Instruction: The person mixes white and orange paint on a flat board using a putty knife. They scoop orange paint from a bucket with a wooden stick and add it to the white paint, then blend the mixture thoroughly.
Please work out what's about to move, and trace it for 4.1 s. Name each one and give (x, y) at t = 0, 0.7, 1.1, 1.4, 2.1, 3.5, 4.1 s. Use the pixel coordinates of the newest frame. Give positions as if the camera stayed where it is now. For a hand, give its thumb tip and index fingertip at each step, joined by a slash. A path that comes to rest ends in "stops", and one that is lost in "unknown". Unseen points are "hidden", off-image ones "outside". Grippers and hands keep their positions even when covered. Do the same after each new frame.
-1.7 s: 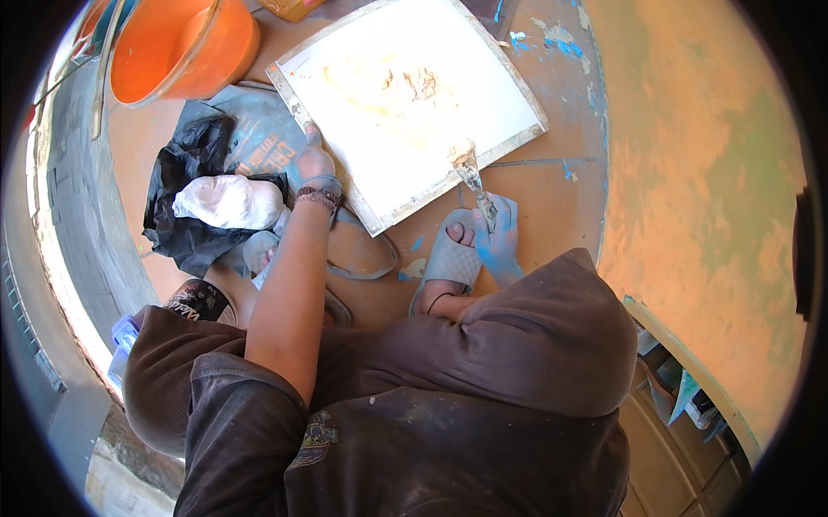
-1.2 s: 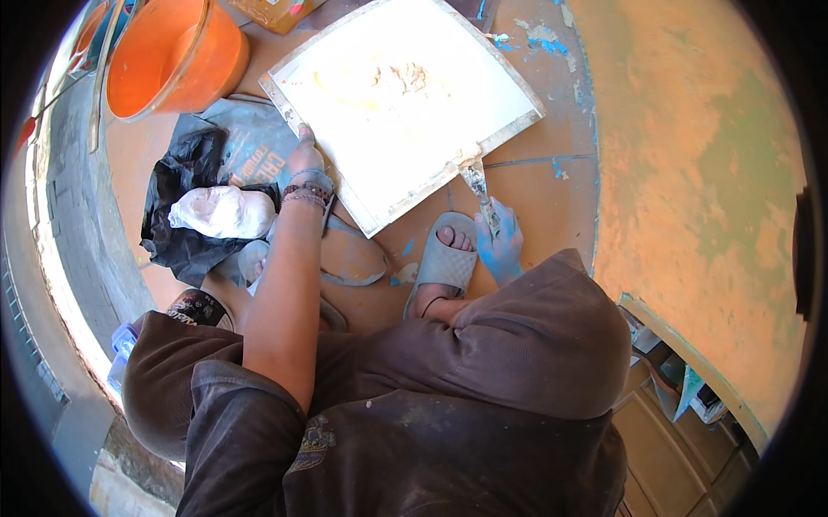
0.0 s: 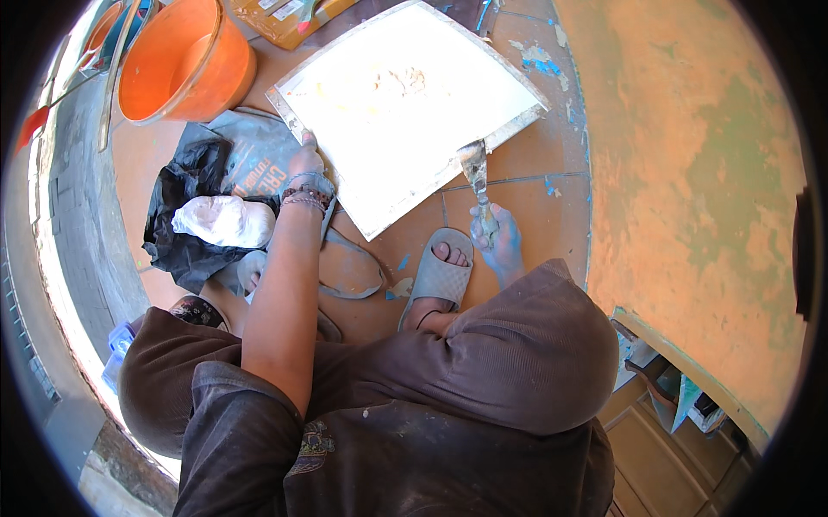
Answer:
metal putty knife: (480, 187) (511, 205) (480, 179) (479, 195) (467, 187) (421, 164) (378, 124)
left hand: (307, 130)/(325, 132) (309, 127)/(325, 130) (309, 125)/(327, 126) (308, 126)/(325, 128) (309, 124)/(327, 126) (333, 149)/(345, 155) (338, 148)/(345, 152)
right hand: (497, 205)/(474, 211) (515, 227)/(502, 224) (470, 204)/(487, 191) (473, 219)/(490, 207) (481, 201)/(460, 207) (430, 181)/(437, 169) (383, 143)/(393, 135)

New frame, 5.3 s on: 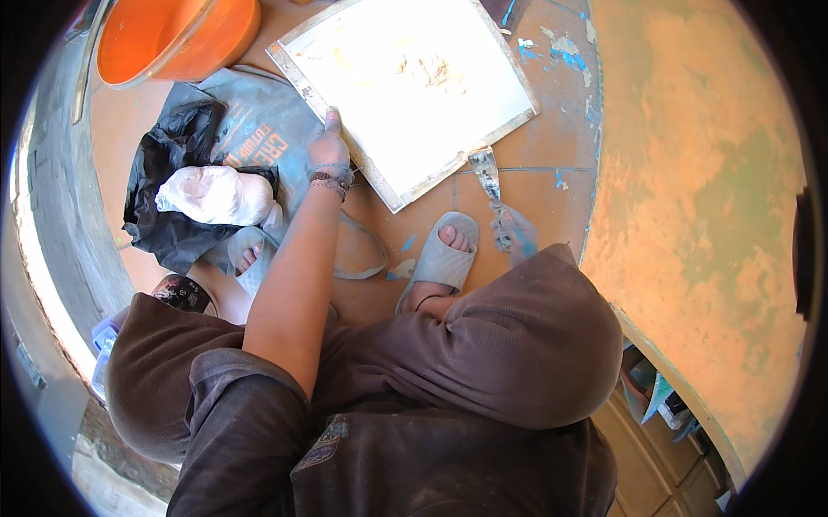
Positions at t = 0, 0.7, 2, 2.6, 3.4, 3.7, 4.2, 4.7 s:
metal putty knife: (493, 195) (487, 196) (438, 27) outside outside outside outside (391, 26)
left hand: (331, 110)/(341, 113) (318, 98)/(328, 115) (326, 115)/(326, 122) (332, 118)/(336, 123) (340, 121)/(340, 119) (340, 120)/(339, 119) (338, 119)/(338, 121) (337, 117)/(332, 122)
right hand: (505, 210)/(492, 208) (504, 207)/(487, 215) (474, 17)/(458, 6) outside outside outside outside outside

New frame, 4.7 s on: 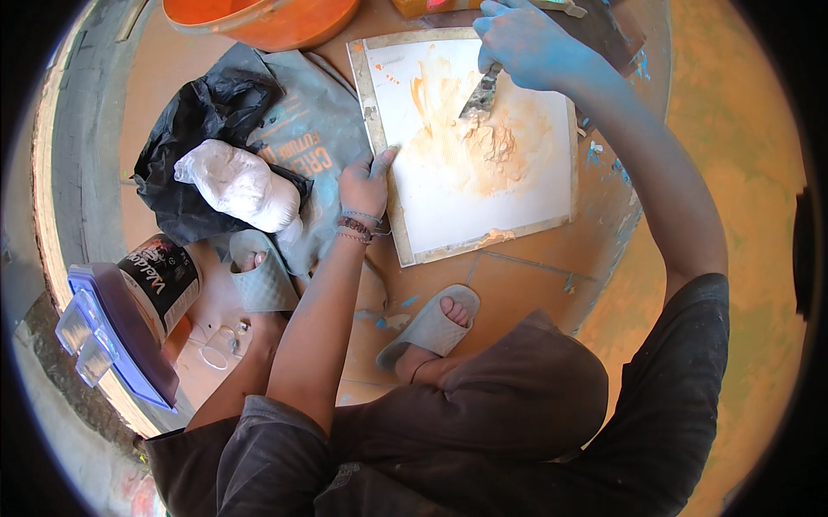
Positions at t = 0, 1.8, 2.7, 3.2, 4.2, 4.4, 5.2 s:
metal putty knife: (486, 87) (551, 237) (527, 247) (507, 264) (496, 200) (495, 198) (487, 204)
left hand: (393, 152)/(383, 151) (386, 176)/(367, 148) (380, 172)/(359, 139) (378, 167)/(358, 134) (384, 166)/(383, 152) (383, 167)/(381, 154) (384, 164)/(392, 158)
right hand: (497, 55)/(503, 55) (570, 247)/(567, 237) (546, 255)/(542, 248) (524, 274)/(517, 266) (505, 223)/(513, 201) (502, 222)/(511, 199) (498, 243)/(502, 219)

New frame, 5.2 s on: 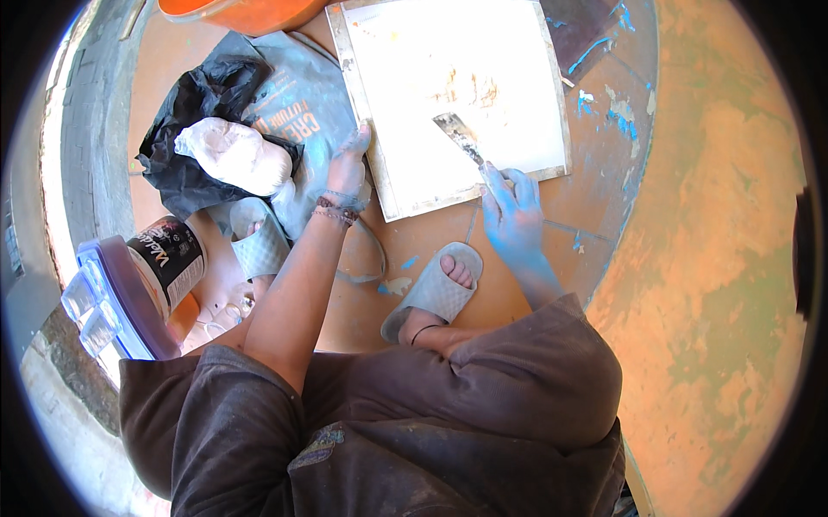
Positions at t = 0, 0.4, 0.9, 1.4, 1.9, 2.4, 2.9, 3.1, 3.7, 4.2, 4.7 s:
white square mixing board: (453, 97) (454, 100) (452, 100) (458, 99) (484, 106) (490, 109) (496, 111) (492, 111) (497, 110) (500, 103) (477, 106)
metal putty knife: (474, 153) (471, 164) (502, 206) (540, 181) (544, 217) (557, 255) (526, 261) (529, 239) (542, 230) (537, 262) (596, 226)
left hand: (367, 123)/(378, 121) (368, 129)/(383, 126) (383, 132)/(394, 128) (401, 148)/(413, 138) (406, 136)/(422, 130) unknown
right hand: (490, 192)/(490, 165) (487, 208)/(479, 176) (508, 218)/(501, 185) (554, 214)/(546, 191) (530, 241)/(553, 228) (534, 269)/(556, 261) (520, 282)/(543, 274) (519, 265)/(545, 255) (545, 262)/(530, 242) (543, 277)/(523, 269) (619, 235)/(614, 242)

